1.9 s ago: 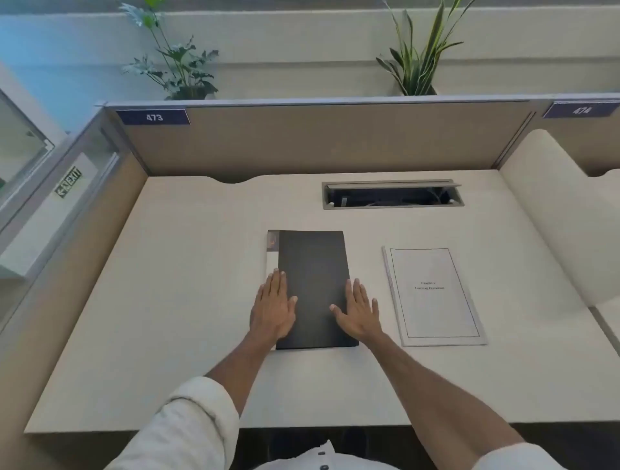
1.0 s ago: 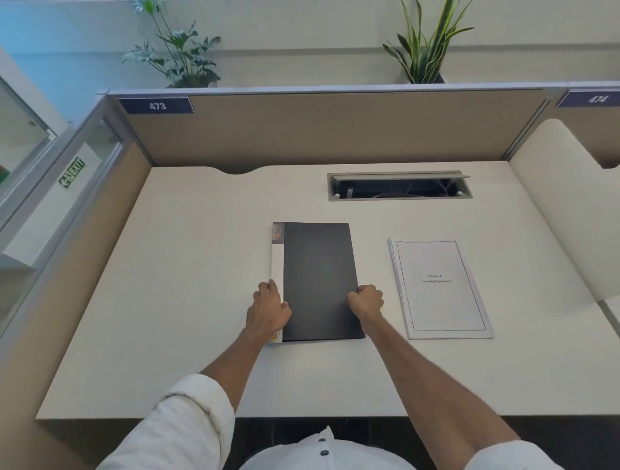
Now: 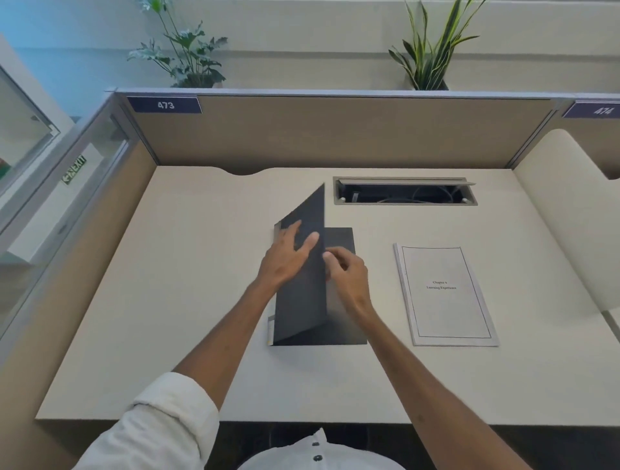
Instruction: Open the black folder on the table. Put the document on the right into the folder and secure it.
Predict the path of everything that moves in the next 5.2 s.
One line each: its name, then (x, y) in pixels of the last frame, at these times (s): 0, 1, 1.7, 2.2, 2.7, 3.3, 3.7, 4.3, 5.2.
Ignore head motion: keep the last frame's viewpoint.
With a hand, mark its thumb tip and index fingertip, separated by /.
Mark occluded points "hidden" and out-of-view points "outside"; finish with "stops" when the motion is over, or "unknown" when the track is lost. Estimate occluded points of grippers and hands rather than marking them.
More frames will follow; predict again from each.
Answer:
black folder: (315, 281) (268, 283) (268, 283) stops
left hand: (316, 232)/(299, 220) (210, 271)/(189, 250) (230, 268)/(208, 255) (281, 293)/(277, 261) (285, 293)/(275, 259) (285, 260)/(285, 261) (272, 261)/(279, 252) (298, 258)/(294, 242) (404, 283)/(397, 278)
right hand: (329, 254)/(322, 253) (293, 305)/(296, 280) (292, 303)/(297, 276) (315, 288)/(324, 264) (316, 287)/(324, 265) (317, 287)/(324, 265) (316, 287)/(324, 264) (334, 280)/(341, 258) (472, 291)/(481, 289)

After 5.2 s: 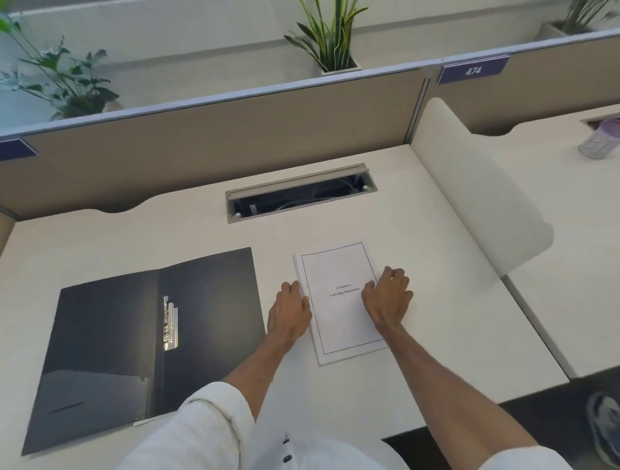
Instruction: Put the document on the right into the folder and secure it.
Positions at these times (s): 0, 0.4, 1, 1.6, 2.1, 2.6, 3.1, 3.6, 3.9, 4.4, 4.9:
white printed document: (343, 299) (343, 299) (344, 296) (279, 304) (221, 318) (210, 323) (210, 322) (209, 324) (209, 323) (210, 322) (204, 324)
left hand: (302, 298)/(297, 293) (304, 304)/(300, 294) (300, 304)/(299, 302) (225, 319)/(230, 303) (163, 352)/(175, 341) (159, 358)/(168, 349) (164, 358)/(170, 351) (171, 366)/(172, 361) (171, 368)/(171, 368) (176, 376)/(174, 356) (192, 394)/(177, 341)
right hand: (373, 289)/(383, 283) (373, 283)/(383, 284) (375, 283)/(374, 277) (310, 293)/(314, 290) (254, 306)/(257, 302) (245, 309)/(250, 304) (242, 305)/(251, 304) (248, 313)/(253, 306) (248, 313)/(253, 306) (252, 321)/(253, 316) (236, 285)/(233, 272)

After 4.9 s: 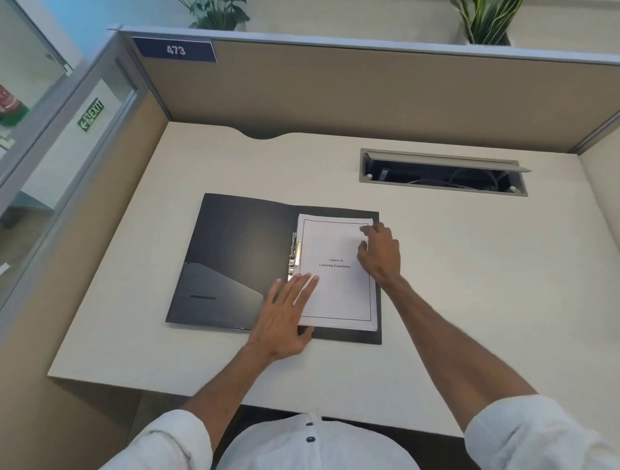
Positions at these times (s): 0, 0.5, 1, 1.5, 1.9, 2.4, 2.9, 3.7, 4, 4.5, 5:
left hand: (313, 329)/(313, 278) (316, 328)/(324, 279) (315, 327)/(323, 282) (316, 324)/(320, 282) (291, 293)/(287, 278) (292, 298)/(293, 293) (292, 300)/(292, 296) (279, 281)/(279, 280) (283, 270)/(278, 250) (280, 259)/(276, 238) (283, 254)/(299, 229)
right hand: (367, 246)/(364, 232) (345, 232)/(338, 220) (345, 231)/(339, 221) (343, 231)/(337, 219) (385, 268)/(378, 257) (387, 295)/(378, 290) (384, 300)/(383, 300) (362, 283)/(365, 264) (334, 285)/(331, 254) (329, 284)/(329, 255) (327, 283)/(329, 254)

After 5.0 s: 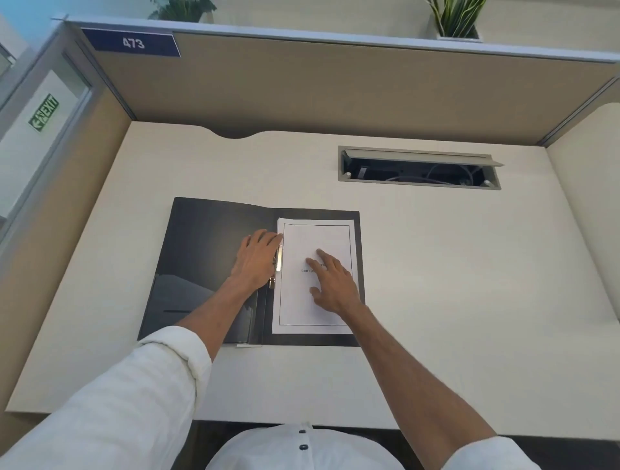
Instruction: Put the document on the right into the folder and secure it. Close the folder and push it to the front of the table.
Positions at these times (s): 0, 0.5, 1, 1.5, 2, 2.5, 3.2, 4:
black folder: (260, 273) (260, 273) (260, 273) (260, 273) (260, 273) (260, 273) (256, 278) (296, 292)
left hand: (263, 260)/(278, 233) (271, 263)/(273, 258) (268, 275)/(265, 251) (273, 281)/(259, 250) (273, 281)/(259, 251) (257, 279)/(247, 253) (150, 284)/(152, 275) (255, 277)/(265, 257)
right hand: (310, 288)/(310, 258) (311, 288)/(310, 258) (311, 288)/(310, 258) (311, 288)/(310, 258) (312, 287)/(310, 258) (308, 285)/(305, 255) (232, 303)/(226, 268) (287, 250)/(274, 255)

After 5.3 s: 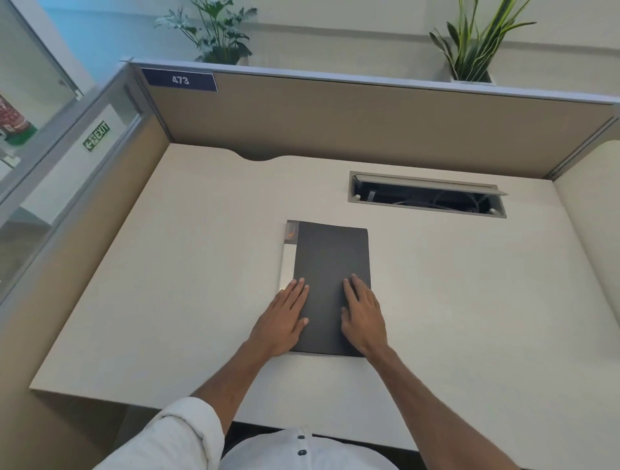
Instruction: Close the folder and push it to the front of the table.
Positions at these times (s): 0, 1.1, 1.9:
black folder: (325, 287) (300, 224) (307, 196)
left hand: (304, 316)/(304, 284) (278, 247)/(281, 222) (291, 217)/(289, 194)
right hand: (347, 310)/(350, 283) (303, 243)/(311, 221) (310, 215)/(317, 195)

